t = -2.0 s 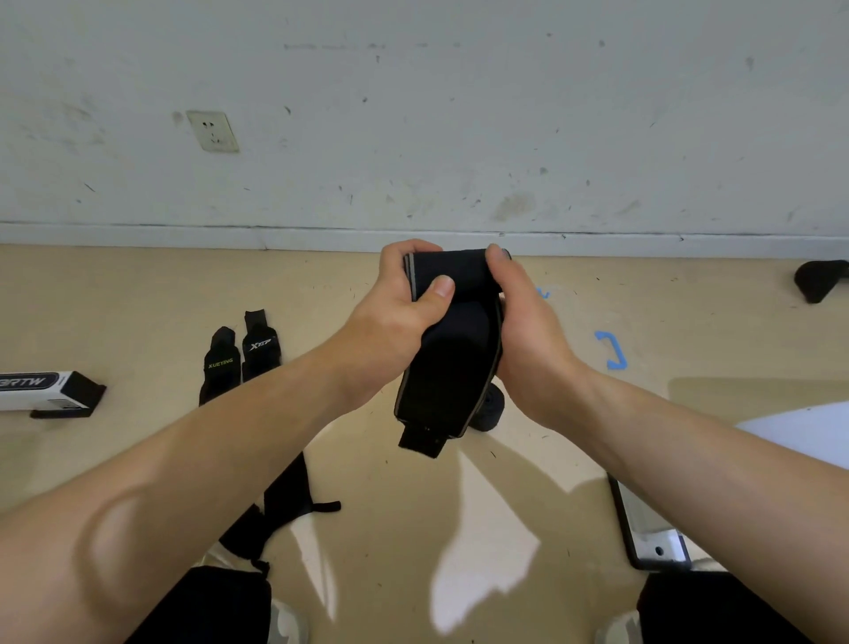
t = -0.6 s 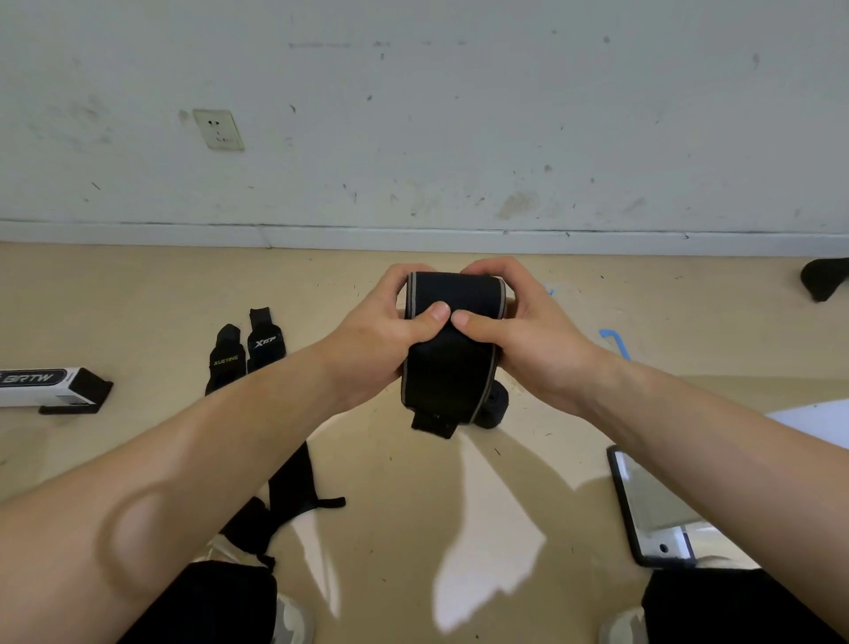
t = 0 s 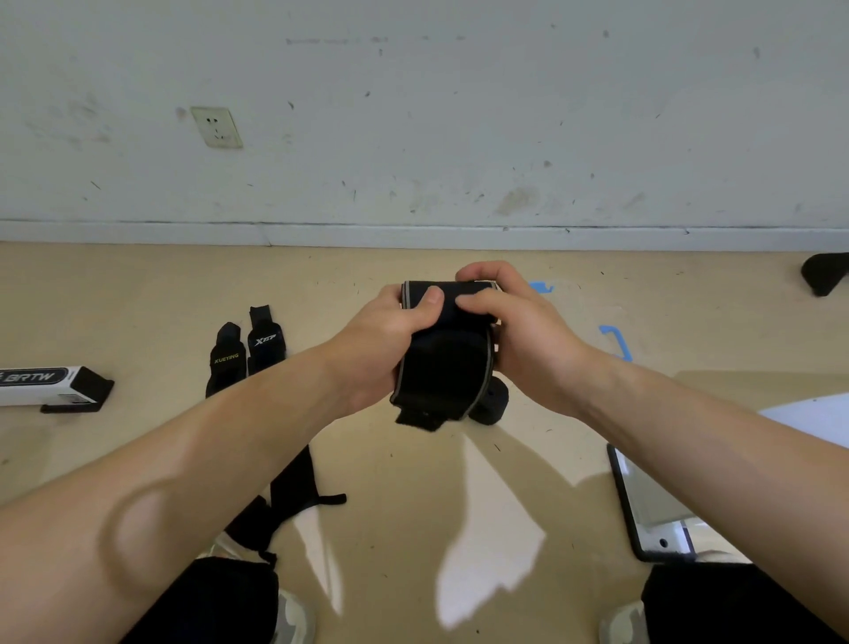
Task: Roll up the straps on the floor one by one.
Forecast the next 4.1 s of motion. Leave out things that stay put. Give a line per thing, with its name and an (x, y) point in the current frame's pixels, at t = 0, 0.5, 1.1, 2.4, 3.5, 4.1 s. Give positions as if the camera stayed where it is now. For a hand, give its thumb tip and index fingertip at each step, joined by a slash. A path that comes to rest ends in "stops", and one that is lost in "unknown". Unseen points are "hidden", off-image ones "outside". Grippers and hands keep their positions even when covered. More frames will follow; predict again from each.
black wrist wrap with grey edging: (447, 345) (452, 336) (447, 345) (459, 330) (453, 324) (452, 323)
left hand: (448, 290)/(449, 299) (447, 310)/(431, 286) (441, 301)/(429, 277) (440, 339)/(438, 345) (448, 355)/(454, 344) (444, 351)/(456, 336)
right hand: (458, 303)/(454, 279) (460, 291)/(461, 270) (446, 298)/(451, 273) (477, 327)/(487, 288) (467, 328)/(485, 295) (463, 332)/(479, 278)

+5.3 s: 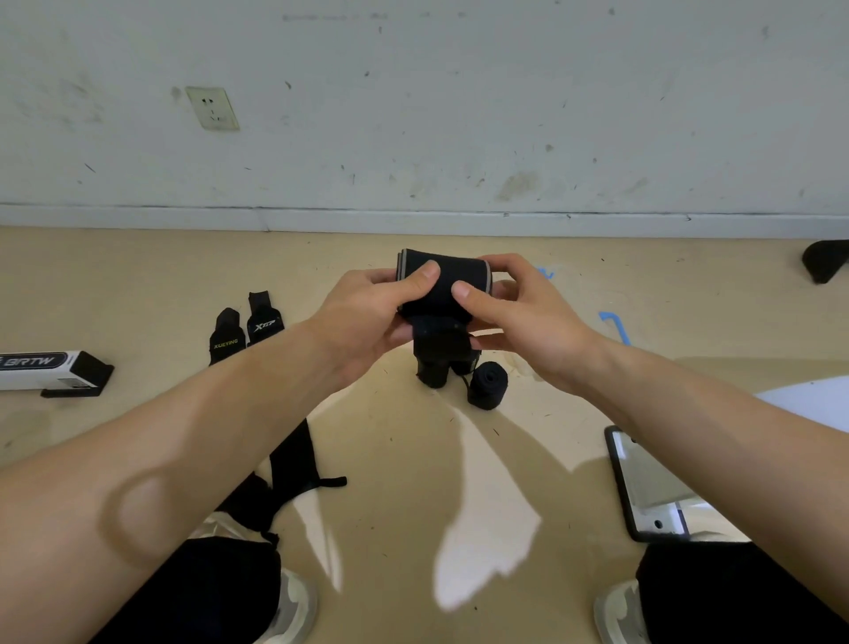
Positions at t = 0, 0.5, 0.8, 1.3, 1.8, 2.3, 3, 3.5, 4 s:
black wrist wrap with grey edging: (443, 292) (417, 280) (425, 283) (451, 296) (453, 293) (459, 311) (447, 298) (455, 337) (444, 391)
left hand: (434, 270)/(440, 282) (406, 258)/(409, 273) (415, 277)/(417, 286) (438, 300)/(432, 282) (460, 279)/(448, 273) (457, 285)/(459, 294) (421, 256)/(436, 272) (457, 291)/(459, 336) (437, 376)/(428, 383)
right hand: (454, 286)/(465, 270) (442, 320)/(435, 308) (446, 306)/(444, 305) (467, 283)/(471, 275) (466, 273)/(472, 257) (475, 257)/(470, 274) (448, 279)/(452, 290) (462, 307)/(452, 323) (444, 390)/(456, 391)

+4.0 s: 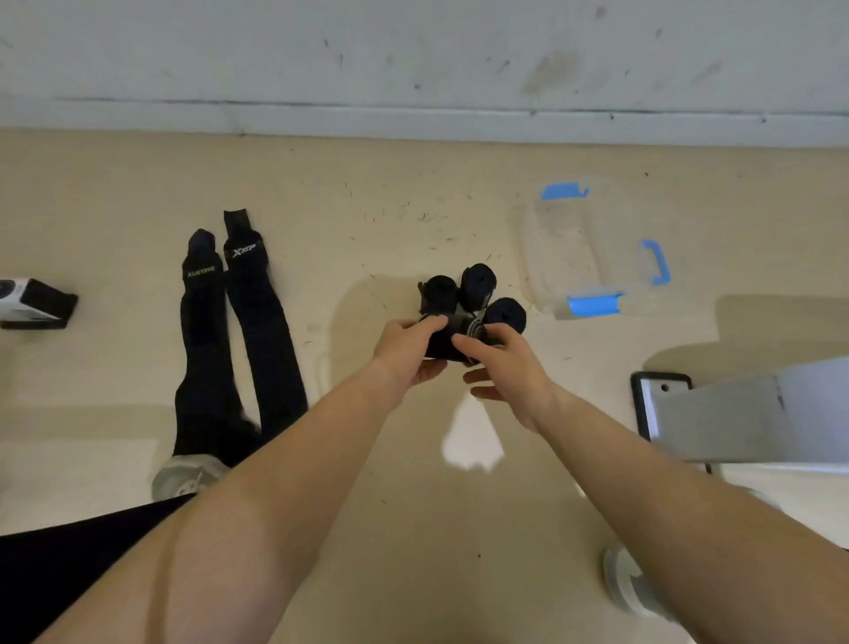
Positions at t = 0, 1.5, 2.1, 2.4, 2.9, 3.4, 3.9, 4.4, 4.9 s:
black Xtep wrist strap: (267, 332) (267, 332) (232, 324) (243, 322) (279, 353) (332, 323) (524, 268) (515, 245) (502, 289)
left hand: (444, 318)/(433, 326) (285, 395)/(271, 386) (291, 392)/(264, 401) (294, 363)/(287, 370) (307, 314)/(311, 311) (315, 100)/(321, 77) outside/(427, 101) (471, 96)/(486, 90) (463, 118)/(476, 118)
right hand: (452, 337)/(467, 337) (342, 397)/(350, 385) (316, 400)/(331, 384) (332, 366)/(345, 356) (355, 312)/(360, 313) (453, 207)/(419, 128) (568, 84)/(538, 99) (589, 15)/(506, 110) (561, 65)/(524, 117)

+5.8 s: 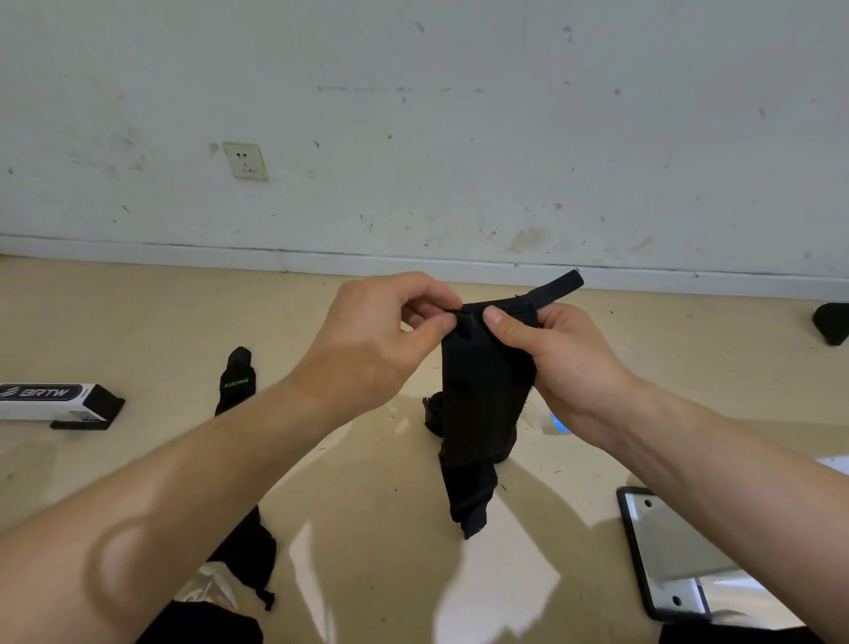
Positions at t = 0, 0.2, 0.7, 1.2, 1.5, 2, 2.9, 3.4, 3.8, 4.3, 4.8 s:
black Xtep wrist strap: (480, 405) (475, 409) (464, 409) (455, 397) (454, 403) (453, 407) (462, 423) (464, 403) (466, 421) (467, 415) (470, 414)
left hand: (445, 318)/(461, 311) (453, 309)/(458, 309) (447, 306)/(439, 305) (442, 314)/(434, 313) (444, 318)/(438, 316) (458, 324)/(450, 316) (471, 322)/(463, 313) (467, 327)/(467, 309) (467, 342)/(472, 322) (475, 317)/(474, 334) (461, 330)/(464, 308)
right hand: (487, 314)/(470, 324) (482, 317)/(465, 323) (499, 298)/(476, 298) (506, 292)/(479, 282) (488, 308)/(479, 284) (475, 321)/(479, 314) (478, 326)/(472, 312) (479, 321)/(480, 308) (481, 326)/(480, 320) (481, 333)/(493, 303) (488, 307)/(468, 318)

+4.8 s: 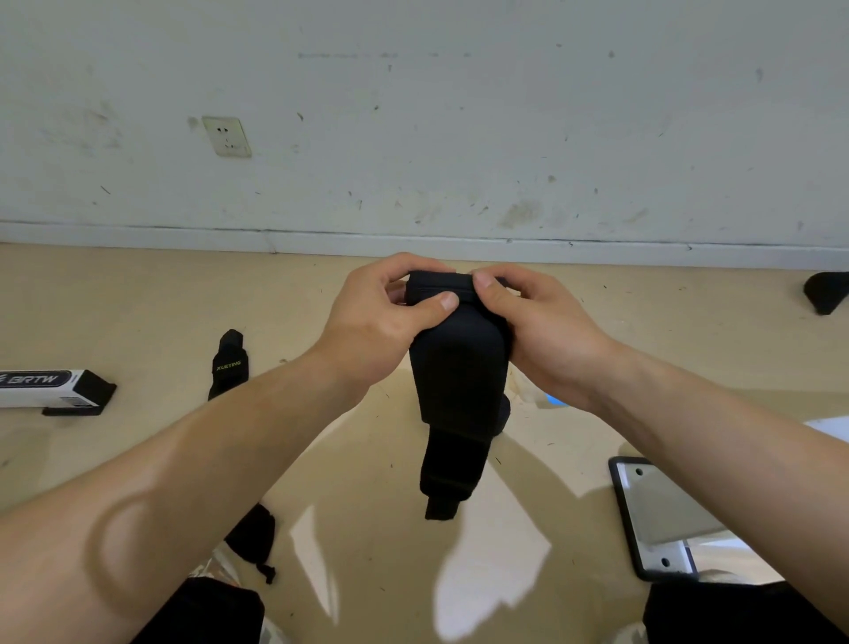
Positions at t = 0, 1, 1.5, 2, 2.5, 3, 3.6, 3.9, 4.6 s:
left hand: (449, 300)/(452, 277) (456, 289)/(454, 279) (448, 285)/(457, 310) (437, 289)/(437, 301) (440, 285)/(434, 282) (449, 275)/(465, 299) (454, 291)/(451, 292) (448, 288)/(439, 289) (436, 288)/(435, 282)
right hand: (476, 276)/(457, 288) (477, 287)/(464, 288) (475, 289)/(465, 285) (474, 280)/(444, 306) (474, 272)/(456, 284) (466, 284)/(459, 277) (464, 285)/(457, 283) (460, 284)/(452, 280) (454, 283)/(447, 284)

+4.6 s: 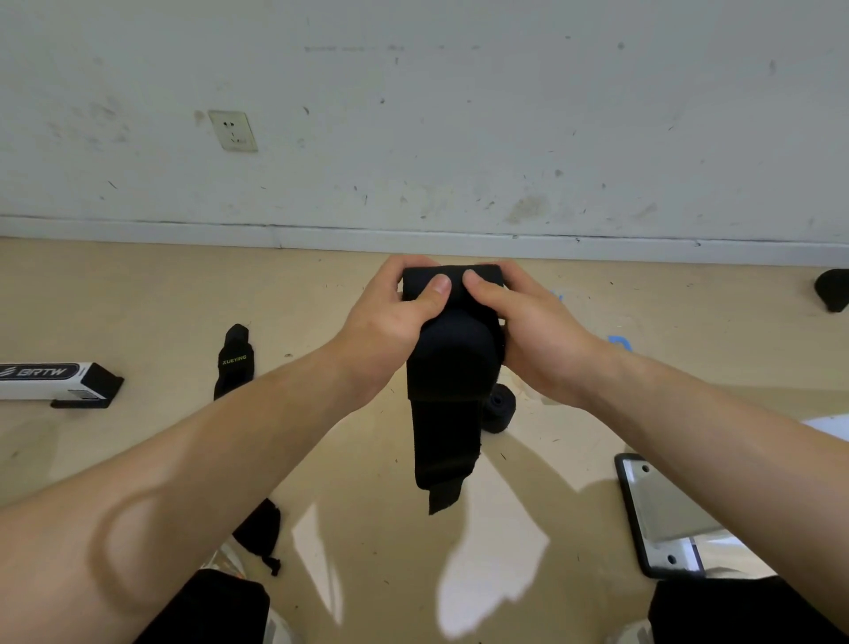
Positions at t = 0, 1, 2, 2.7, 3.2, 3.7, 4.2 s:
black Xtep wrist strap: (452, 372) (457, 383) (448, 375) (422, 357) (409, 350) (428, 352) (448, 377)
left hand: (444, 279)/(443, 273) (457, 288)/(467, 314) (455, 306)/(446, 288) (374, 237)/(408, 260) (345, 217)/(377, 231) (403, 239)/(414, 250) (439, 294)/(435, 286)
right hand: (462, 274)/(455, 276) (464, 293)/(460, 294) (462, 267)/(454, 293) (477, 311)/(439, 324) (459, 371)/(433, 379) (451, 271)/(441, 280) (457, 276)/(455, 273)

